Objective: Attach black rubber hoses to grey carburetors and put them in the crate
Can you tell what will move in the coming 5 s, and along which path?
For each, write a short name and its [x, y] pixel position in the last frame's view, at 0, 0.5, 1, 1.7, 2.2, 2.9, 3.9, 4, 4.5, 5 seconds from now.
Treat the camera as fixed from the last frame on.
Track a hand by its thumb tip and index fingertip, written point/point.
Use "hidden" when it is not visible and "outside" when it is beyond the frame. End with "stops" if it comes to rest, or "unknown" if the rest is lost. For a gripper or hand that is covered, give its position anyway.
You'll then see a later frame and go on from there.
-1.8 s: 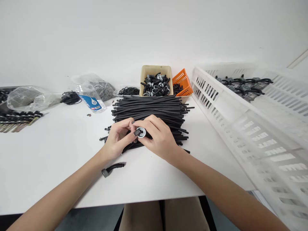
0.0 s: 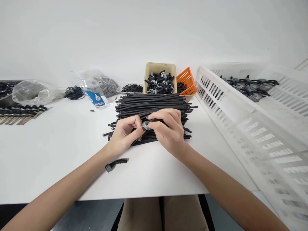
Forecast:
right hand: [155, 120]/[150, 130] [155, 119]/[151, 130] [154, 119]/[150, 130] [159, 117]/[152, 125] [156, 118]/[153, 128] [155, 118]/[151, 128] [159, 116]/[153, 123] stops

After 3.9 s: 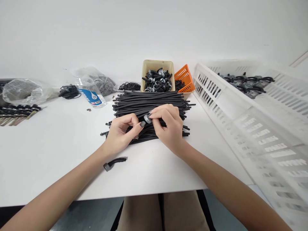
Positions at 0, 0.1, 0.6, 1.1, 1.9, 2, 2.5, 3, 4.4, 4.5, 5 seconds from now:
right hand: [157, 114]/[151, 121] [156, 115]/[150, 122] [153, 117]/[149, 125] [154, 116]/[150, 123] [156, 116]/[151, 124] [156, 116]/[151, 123] [154, 117]/[149, 126] [154, 116]/[149, 123] [150, 123]/[148, 123] [150, 123]/[148, 124] [148, 124]/[147, 124]

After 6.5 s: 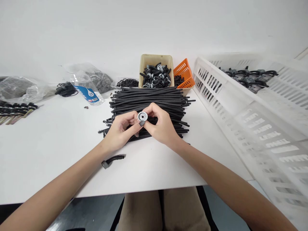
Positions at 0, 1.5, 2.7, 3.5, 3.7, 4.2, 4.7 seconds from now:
grey metal cap with short black rubber hose: [143, 117] [141, 120] [139, 119] [137, 119] [136, 120] [135, 120] [135, 122]
left hand: [145, 124]/[138, 130] [144, 119]/[134, 131] [141, 118]/[131, 131] [138, 118]/[130, 131] [138, 118]/[130, 131] [136, 118]/[127, 131] [138, 120]/[126, 131]
right hand: [141, 120]/[144, 119] [143, 120]/[141, 123] [142, 124]/[139, 124] [141, 124]/[137, 123] stops

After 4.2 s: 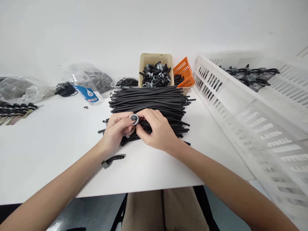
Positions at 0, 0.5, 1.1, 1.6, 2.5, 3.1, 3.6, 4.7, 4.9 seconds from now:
grey metal cap with short black rubber hose: [135, 119] [135, 122] [136, 121] [135, 121] [136, 118] [130, 122] [130, 123] [154, 100] [151, 127]
grey carburetor: hidden hidden hidden hidden [60, 118] [60, 118] [46, 124] [149, 146] [146, 146]
right hand: [140, 123]/[135, 123] [140, 124]/[135, 124] [140, 124]/[136, 125] [140, 124]/[136, 124] [139, 121]/[136, 121] [133, 124]/[135, 125] [132, 126]/[135, 126] [158, 100]/[153, 95] [154, 121]/[146, 121]

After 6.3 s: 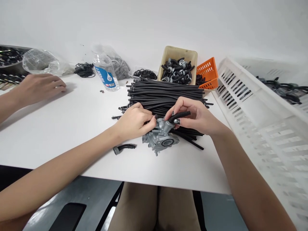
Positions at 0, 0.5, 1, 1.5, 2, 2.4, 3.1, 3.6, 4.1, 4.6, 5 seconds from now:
right hand: [173, 123]/[178, 116] [176, 123]/[179, 116] [181, 122]/[181, 115] [177, 121]/[171, 109] [175, 132]/[168, 116] [172, 135]/[169, 121] [167, 135]/[168, 123] [166, 137]/[168, 125] [175, 134]/[167, 122] [171, 132]/[169, 124] [164, 129]/[165, 123]

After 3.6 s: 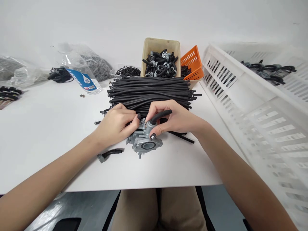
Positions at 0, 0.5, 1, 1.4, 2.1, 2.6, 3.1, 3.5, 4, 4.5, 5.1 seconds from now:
grey metal cap with short black rubber hose: [154, 119] [154, 121] [151, 121] [151, 116] [154, 118] [154, 120] [152, 126] [154, 119] stops
right hand: [148, 138]/[150, 124] [156, 133]/[148, 121] [152, 132]/[150, 123] [145, 130]/[148, 123] [160, 100]/[155, 104] [165, 111]/[168, 109] [161, 130]/[150, 120] [145, 104]/[143, 102] [156, 90]/[177, 110] [148, 99]/[148, 110] [156, 92]/[172, 117]

